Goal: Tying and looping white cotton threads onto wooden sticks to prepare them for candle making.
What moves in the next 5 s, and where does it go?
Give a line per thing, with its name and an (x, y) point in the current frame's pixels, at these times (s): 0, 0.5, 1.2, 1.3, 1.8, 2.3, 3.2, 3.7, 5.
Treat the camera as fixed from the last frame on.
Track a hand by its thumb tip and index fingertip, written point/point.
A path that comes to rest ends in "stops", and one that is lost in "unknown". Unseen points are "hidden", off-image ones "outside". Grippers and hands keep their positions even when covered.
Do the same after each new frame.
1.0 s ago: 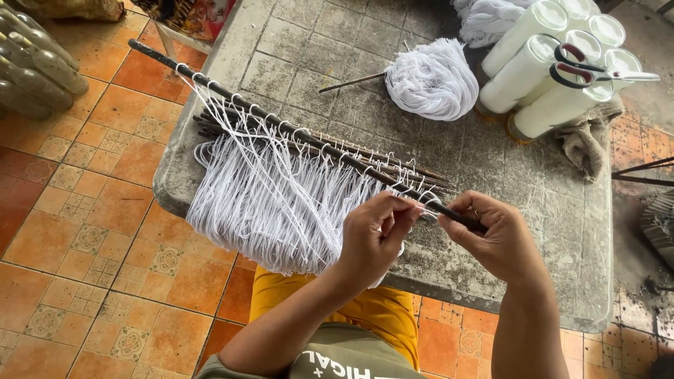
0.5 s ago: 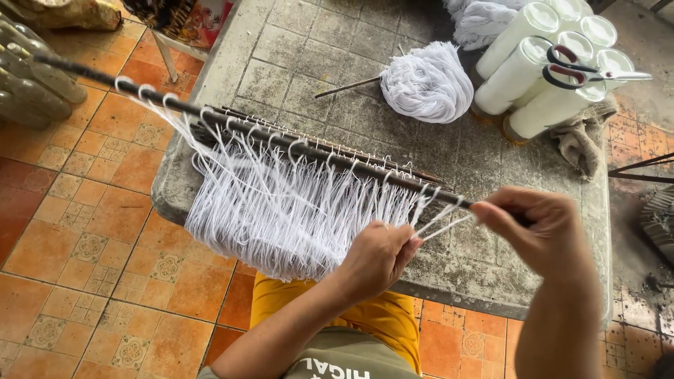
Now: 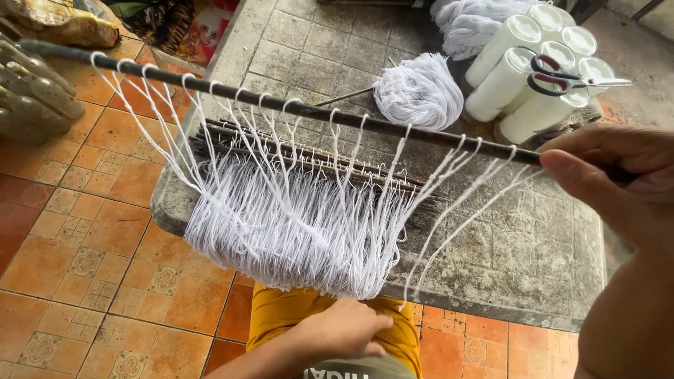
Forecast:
dark wooden stick with looped white threads: (314, 112) (284, 148) (283, 39) (298, 27) (287, 104) (294, 122) (313, 127) (322, 133) (319, 136)
left hand: (384, 358)/(385, 330) (392, 211)/(387, 165) (386, 262)/(371, 283) (373, 296)/(364, 305) (325, 175)/(283, 120) (348, 185)/(325, 130) (252, 167)/(190, 126) (246, 163)/(200, 121) (287, 187)/(258, 140)
right hand: (548, 160)/(540, 157) (460, 178)/(456, 182) (553, 107)/(542, 108) (559, 96)/(544, 106) (483, 149)/(473, 156) (471, 157)/(464, 161) (472, 163)/(465, 161) (473, 167)/(467, 170) (473, 170)/(465, 176)

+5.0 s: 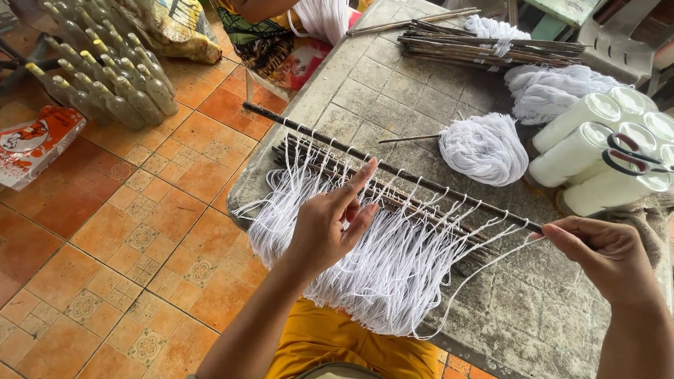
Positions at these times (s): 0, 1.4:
dark wooden stick with looped white threads: (400, 173) (376, 183)
left hand: (375, 211)/(367, 167) (461, 262)/(469, 218)
right hand: (549, 233)/(539, 237) (533, 244)/(524, 241)

